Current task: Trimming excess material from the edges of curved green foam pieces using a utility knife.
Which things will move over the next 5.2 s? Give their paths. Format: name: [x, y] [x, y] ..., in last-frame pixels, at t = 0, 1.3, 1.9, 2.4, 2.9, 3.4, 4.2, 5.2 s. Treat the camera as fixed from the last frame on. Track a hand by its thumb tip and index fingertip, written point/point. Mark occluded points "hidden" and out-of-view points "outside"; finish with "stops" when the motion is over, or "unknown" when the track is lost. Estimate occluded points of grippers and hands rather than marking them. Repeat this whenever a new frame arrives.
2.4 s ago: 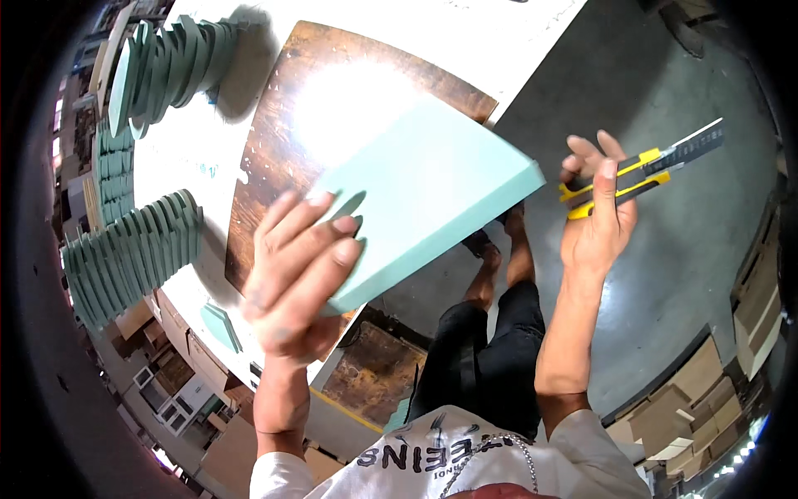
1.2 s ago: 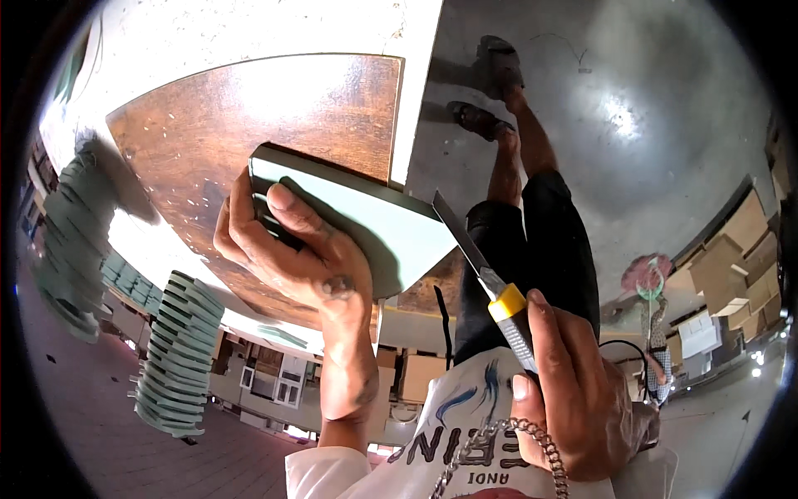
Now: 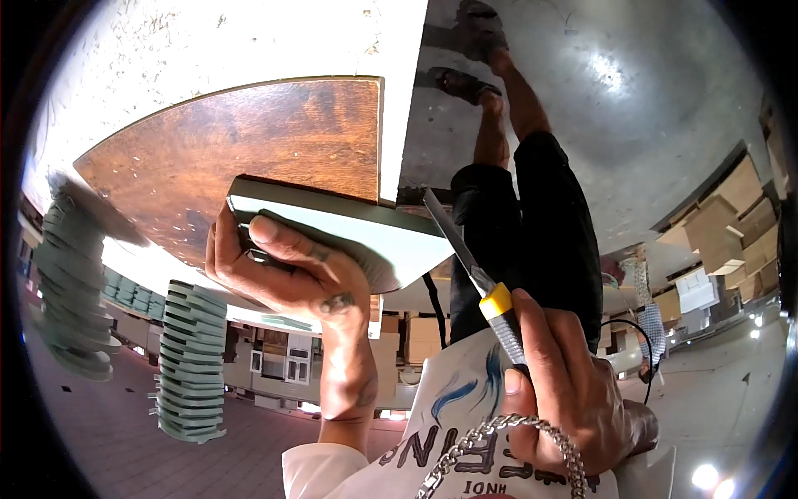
green arch-shaped foam piece: [355, 240] [348, 243] [363, 227] [349, 205] [432, 331] [163, 248] [255, 160] [265, 191]
yellow and black utility knife: [496, 302] [513, 200] [491, 167] [530, 161] [629, 292] [453, 232] [435, 211] [296, 166]
left hand: [262, 234]/[239, 208] [241, 253]/[234, 222] [264, 218]/[244, 203] [284, 244]/[234, 227] [358, 365]/[316, 325] [265, 302]/[257, 311] [183, 176]/[163, 197] [181, 236]/[166, 239]
right hand: [518, 377]/[523, 298] [524, 269]/[534, 207] [470, 214]/[461, 224] [478, 200]/[461, 167] [543, 298]/[536, 257] [388, 271]/[351, 207] [484, 234]/[468, 210] [359, 191]/[307, 159]

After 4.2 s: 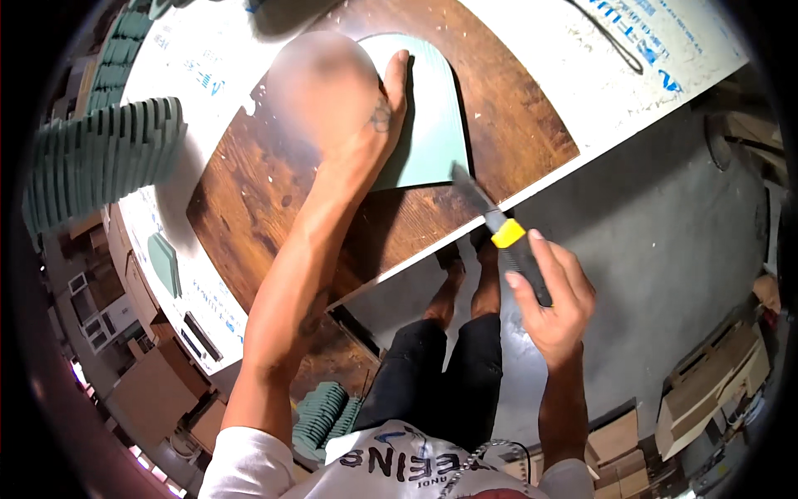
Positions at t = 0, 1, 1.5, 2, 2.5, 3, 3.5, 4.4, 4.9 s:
green arch-shaped foam piece: [415, 119] [421, 132] [414, 119] [417, 106] [393, 100] [390, 75] [381, 73] [387, 78] [402, 77]
yellow and black utility knife: [505, 233] [493, 141] [493, 129] [477, 62] [496, 97] [515, 93] [450, 24] [460, 32] outside
left hand: [410, 64]/[351, 48] [353, 68]/[341, 54] [364, 76]/[344, 75] [365, 66]/[344, 57] [352, 68]/[328, 66] [342, 38]/[304, 41] [330, 60]/[298, 56] [326, 56]/[309, 55] [345, 51]/[331, 42]
right hand: [511, 273]/[537, 235] [501, 181]/[520, 143] [505, 168]/[519, 131] [499, 90]/[502, 53] [513, 124]/[514, 80] [537, 115]/[534, 75] [477, 44]/[479, 13] [485, 43]/[478, 12] outside

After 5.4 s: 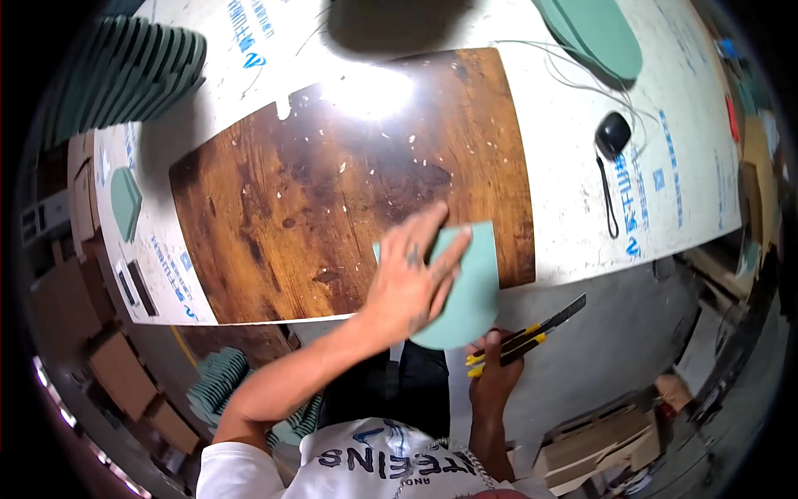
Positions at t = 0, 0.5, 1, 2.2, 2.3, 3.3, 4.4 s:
green arch-shaped foam piece: [451, 284] [425, 249] [416, 159] [417, 169] [419, 171] [410, 145] [400, 131]
yellow and black utility knife: [526, 339] [563, 318] [451, 273] [484, 204] [487, 196] [509, 177] [488, 117]
left hand: [458, 279]/[469, 233] [393, 227]/[386, 174] [414, 132]/[394, 91] [404, 120]/[397, 89] [405, 119]/[398, 88] [380, 114]/[362, 98] [355, 94]/[342, 85]
right hand: [490, 332]/[493, 336] [546, 343]/[522, 318] [448, 304]/[472, 283] [483, 236]/[504, 211] [487, 229]/[508, 206] [520, 205]/[530, 171] [510, 146]/[509, 106]

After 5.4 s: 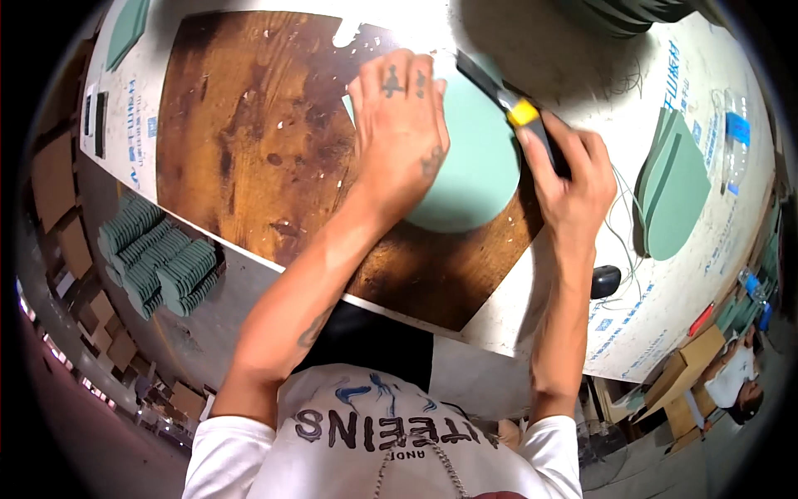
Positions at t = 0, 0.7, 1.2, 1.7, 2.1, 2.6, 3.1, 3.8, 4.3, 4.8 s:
green arch-shaped foam piece: [455, 150] [447, 154] [441, 186] [443, 200] [442, 213] [464, 285] [510, 426] hidden hidden hidden
yellow and black utility knife: [521, 114] [510, 119] [515, 190] [530, 117] [535, 280] [478, 338] [615, 445] hidden hidden hidden
left hand: [439, 86]/[430, 65] [431, 94]/[424, 72] [425, 123]/[434, 100] [425, 135]/[442, 112] [436, 148]/[447, 126] [432, 277]/[431, 231] [434, 448]/[441, 390] unknown
right hand: [519, 139]/[543, 121] [514, 151]/[540, 131] [512, 217]/[541, 192] [522, 146]/[552, 130] [505, 280]/[516, 292] [462, 317]/[469, 312] [585, 436]/[610, 393] unknown

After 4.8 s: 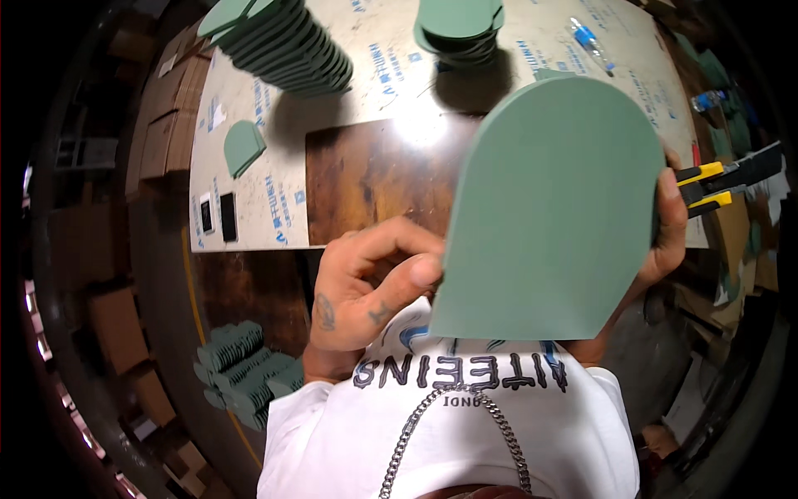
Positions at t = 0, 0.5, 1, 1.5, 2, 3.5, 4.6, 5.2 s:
green arch-shaped foam piece: [549, 212] [542, 247] [520, 129] [536, 199] [551, 187] [518, 199] [524, 204] [507, 194]
yellow and black utility knife: [713, 185] [666, 185] [614, 207] [570, 212] [582, 196] [563, 188] [569, 195] [559, 192]
left hand: [428, 267]/[446, 262] [431, 169]/[449, 158] [297, 127]/[328, 117] [351, 108]/[376, 101] [374, 139]/[382, 135] [380, 161]/[381, 163] [390, 163]/[392, 165] [382, 164]/[383, 171]
right hand: [672, 179]/[632, 137] [601, 200]/[560, 164] [550, 229]/[537, 209] [542, 220]/[532, 216] [552, 192]/[539, 184] [530, 183]/[522, 186] [536, 191]/[532, 193] [522, 181]/[524, 182]

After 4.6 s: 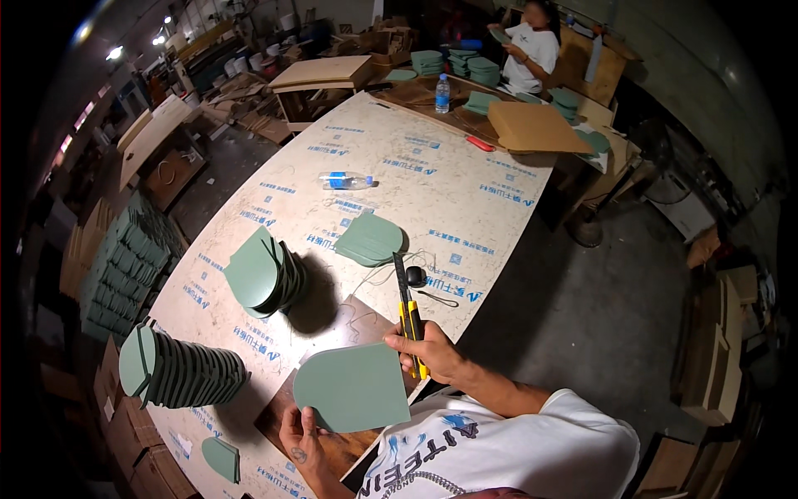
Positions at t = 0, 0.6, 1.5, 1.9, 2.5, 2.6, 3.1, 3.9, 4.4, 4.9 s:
green arch-shaped foam piece: [353, 388] [340, 394] [338, 389] [336, 394] [376, 374] [378, 348] [364, 241] [381, 226] stops
yellow and black utility knife: [409, 318] [401, 325] [399, 319] [397, 316] [441, 293] [474, 290] [544, 308] hidden hidden hidden
left hand: [305, 406]/[309, 404] [302, 410]/[307, 412] [299, 406]/[302, 403] [288, 407]/[299, 401] [351, 379]/[364, 372] [350, 360]/[360, 353] [340, 264]/[343, 264] [447, 231]/[448, 238] [440, 260]/[444, 269] [447, 272]/[446, 279]
right hand: [387, 342]/[390, 342] [374, 347]/[380, 343] [377, 339]/[380, 340] [374, 340]/[379, 338] [417, 311]/[413, 309] [450, 297]/[450, 298] [534, 308]/[532, 313] [727, 230]/[731, 240] [713, 147]/[716, 139] [696, 113]/[694, 103]

